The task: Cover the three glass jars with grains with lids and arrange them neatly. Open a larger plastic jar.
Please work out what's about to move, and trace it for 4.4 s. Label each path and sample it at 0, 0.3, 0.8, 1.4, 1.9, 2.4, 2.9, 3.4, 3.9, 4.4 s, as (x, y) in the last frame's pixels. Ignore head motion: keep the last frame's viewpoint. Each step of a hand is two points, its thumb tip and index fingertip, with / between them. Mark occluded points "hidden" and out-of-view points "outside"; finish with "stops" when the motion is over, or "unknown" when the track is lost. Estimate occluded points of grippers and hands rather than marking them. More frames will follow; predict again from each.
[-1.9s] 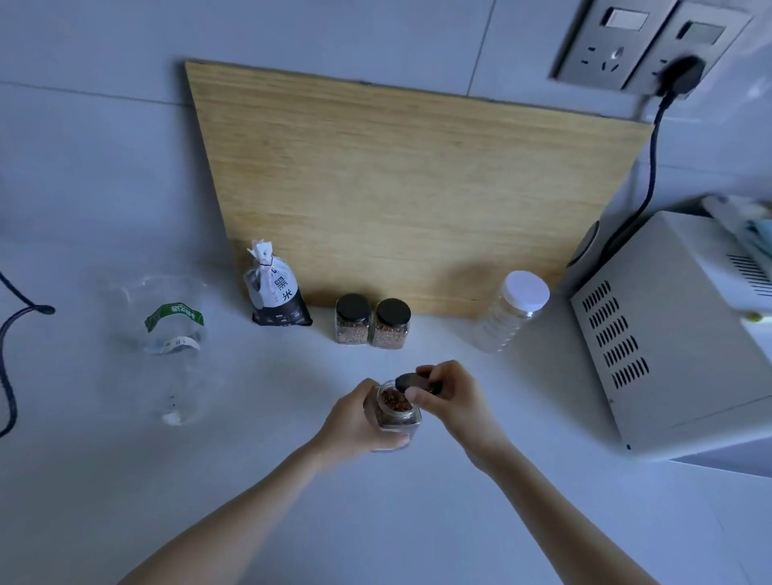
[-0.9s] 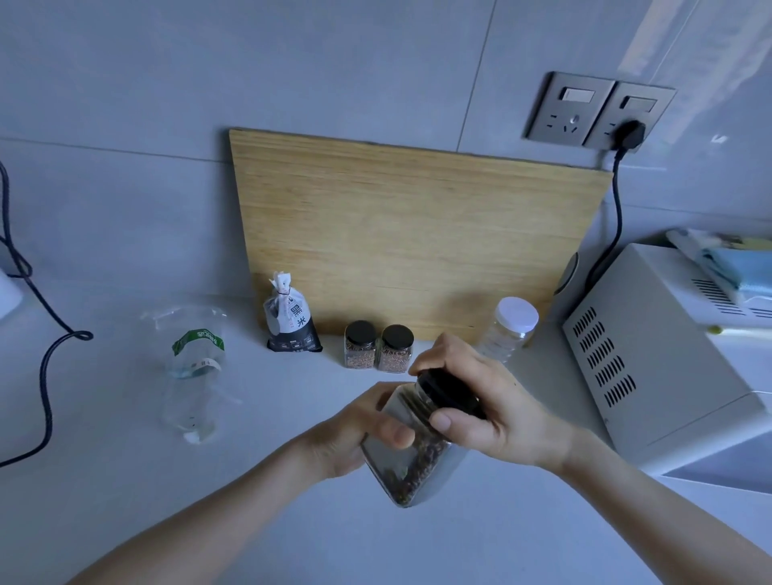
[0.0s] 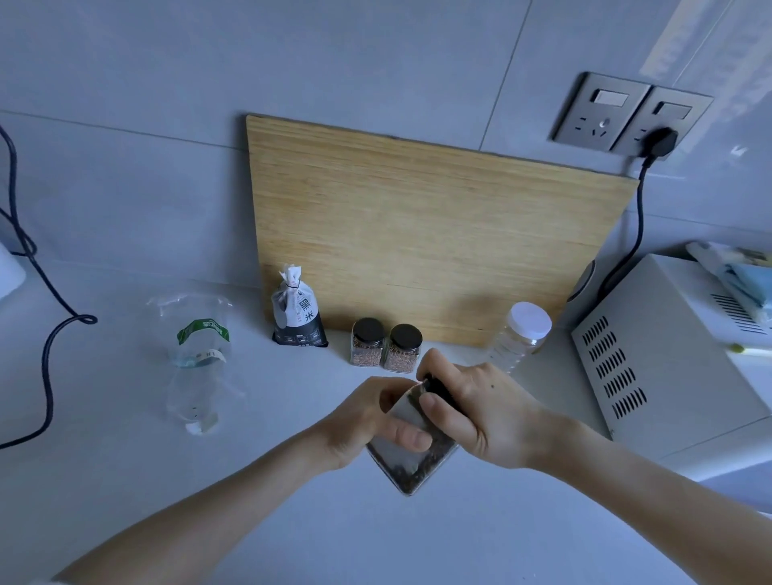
square glass jar of grains: (413, 446) (430, 387) (432, 359) stops
black jar lid: (442, 393) (451, 360) (437, 345) (441, 340) stops
clear ribbed plastic jar: (513, 345) (513, 345) (513, 345) (502, 349) (418, 403) (357, 460) (348, 475) (333, 515) (350, 450) (349, 431)
white screw lid: (530, 321) (530, 321) (530, 321) (524, 316) (439, 375) (413, 422) (414, 446) (412, 465) (426, 445) (413, 453)
left hand: (426, 450)/(427, 424) (409, 395)/(402, 356) (336, 375)/(337, 368) (367, 371)/(368, 369) (434, 438)/(414, 371) (390, 482)/(387, 407) (382, 501)/(385, 419) (355, 518)/(388, 490) (370, 483)/(376, 411) (356, 471)/(352, 397)
right hand: (422, 394)/(429, 383) (430, 366)/(439, 349) (432, 355)/(427, 331) (506, 324)/(530, 302) (416, 367)/(438, 369) (399, 431)/(393, 372) (394, 470)/(386, 411) (414, 502)/(385, 460) (409, 466)/(430, 436) (376, 426)/(377, 426)

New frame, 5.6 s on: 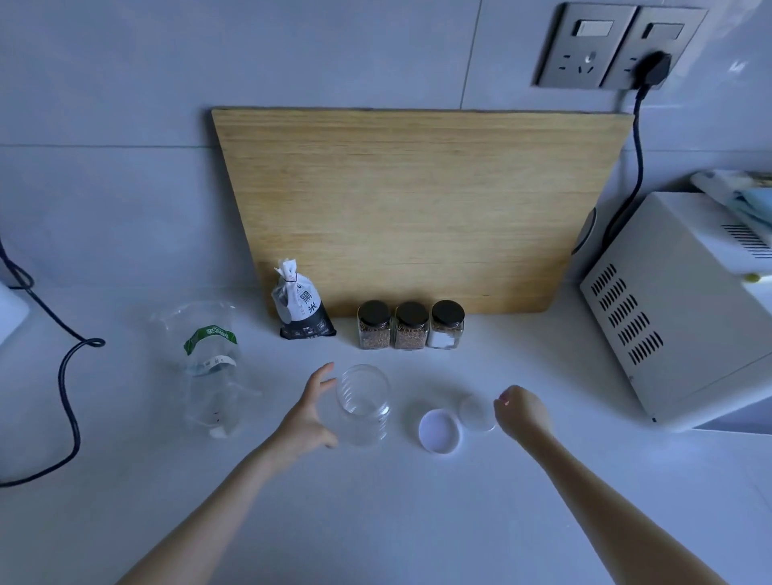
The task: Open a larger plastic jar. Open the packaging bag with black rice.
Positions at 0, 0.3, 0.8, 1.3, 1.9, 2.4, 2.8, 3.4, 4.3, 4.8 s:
white and black rice bag: (299, 304) (299, 304) (304, 308) (311, 339) (313, 335) (320, 332) (312, 328) (312, 344) (301, 339) (288, 297)
small dark bag tie: (289, 280) (289, 280) (289, 280) (301, 323) (297, 314) (367, 363) (417, 398) (485, 445) stops
left hand: (338, 441)/(338, 366) (317, 337)/(292, 315) (312, 308)/(297, 288) (322, 347)/(311, 326) (328, 341)/(318, 311) (327, 333)/(317, 316) (321, 328)/(318, 302) (317, 335)/(287, 338) (305, 324)/(294, 296) (289, 260)/(266, 268)
right hand: (503, 405)/(500, 413) (426, 335)/(426, 347) (343, 297)/(353, 306) (297, 314)/(316, 318) (302, 313)/(323, 317) (393, 317)/(393, 313) (487, 436)/(487, 441) (368, 328)/(361, 329) (335, 310)/(329, 311) (340, 263)/(338, 254)

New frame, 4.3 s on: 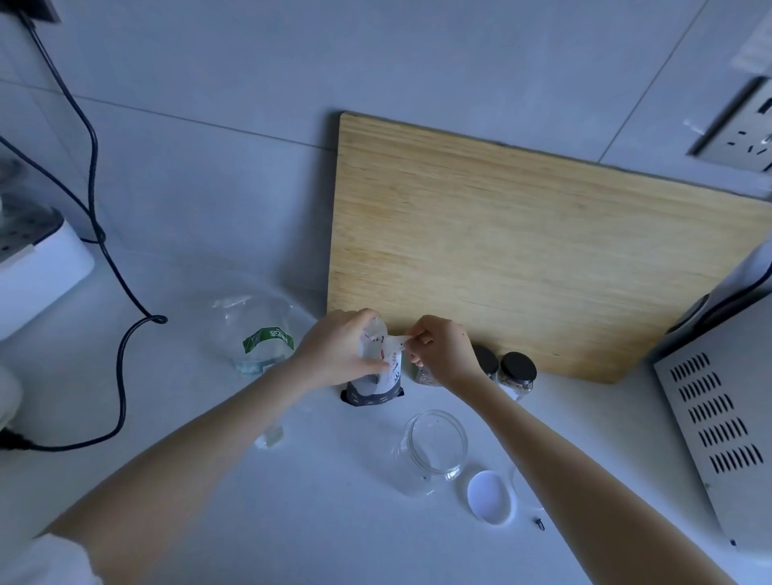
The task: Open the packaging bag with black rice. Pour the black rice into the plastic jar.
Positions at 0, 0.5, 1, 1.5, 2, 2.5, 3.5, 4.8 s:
white and black rice bag: (375, 368) (384, 328) (549, 385) (667, 418) (639, 463) (635, 442) (580, 485) (582, 470)
left hand: (383, 353)/(375, 319) (391, 287)/(373, 294) (552, 292)/(551, 293) (610, 328)/(630, 325) (685, 384)/(663, 367) (723, 385)/(711, 377) (505, 402)/(490, 409) (480, 397)/(471, 402)
right hand: (414, 344)/(409, 344) (442, 301)/(444, 292) (608, 338)/(573, 328) (733, 343)/outside (660, 365)/(750, 440) (588, 496)/(588, 402) (590, 528)/(584, 478) (593, 508)/(572, 438)

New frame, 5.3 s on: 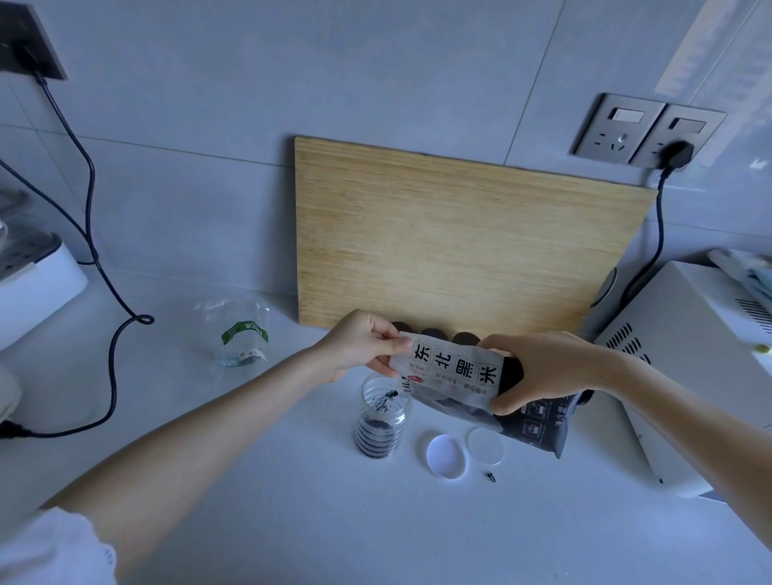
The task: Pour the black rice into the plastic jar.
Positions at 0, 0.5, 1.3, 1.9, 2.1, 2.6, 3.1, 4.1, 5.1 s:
white and black rice bag: (485, 387) (480, 386) (480, 381) (477, 379) (477, 379) (479, 377) stops
left hand: (408, 345)/(403, 350) (403, 344)/(402, 350) (401, 343)/(400, 349) (398, 340)/(398, 347) stops
right hand: (488, 410)/(466, 353) (487, 405)/(467, 356) (484, 402)/(467, 356) (483, 398)/(462, 348) (481, 397)/(460, 347) (481, 394)/(459, 343) (480, 392)/(458, 341) (481, 388)/(457, 331) (480, 386)/(452, 324)

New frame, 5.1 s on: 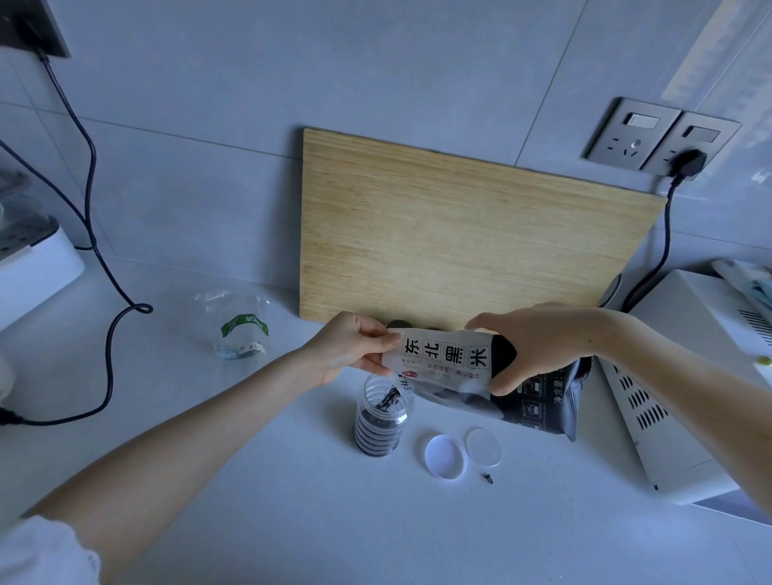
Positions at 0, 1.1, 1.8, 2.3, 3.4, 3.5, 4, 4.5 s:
right hand: (487, 389)/(459, 326) (484, 386)/(454, 325) (482, 385)/(451, 311) (483, 383)/(448, 312) stops

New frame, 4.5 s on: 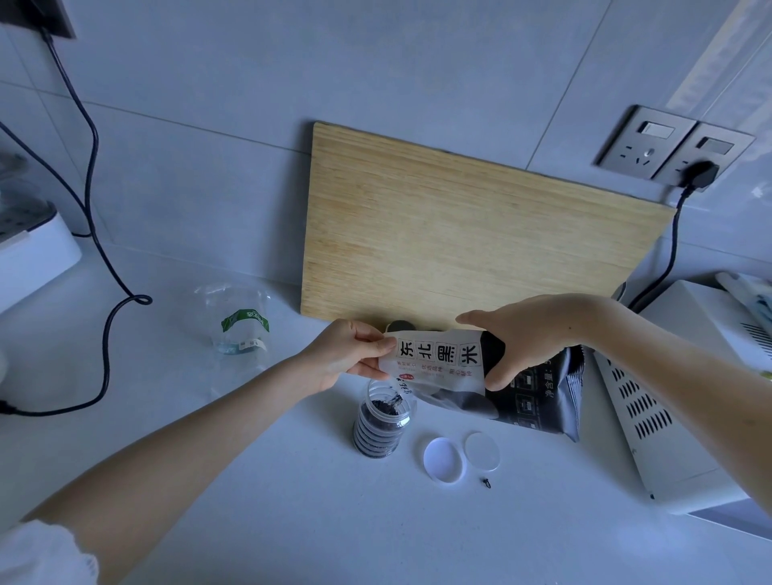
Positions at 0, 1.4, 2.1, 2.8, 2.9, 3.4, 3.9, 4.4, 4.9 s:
right hand: (486, 389)/(455, 320) (484, 386)/(454, 322) (482, 386)/(456, 326) (479, 387)/(454, 327) (478, 386)/(453, 327) (475, 386)/(451, 327) stops

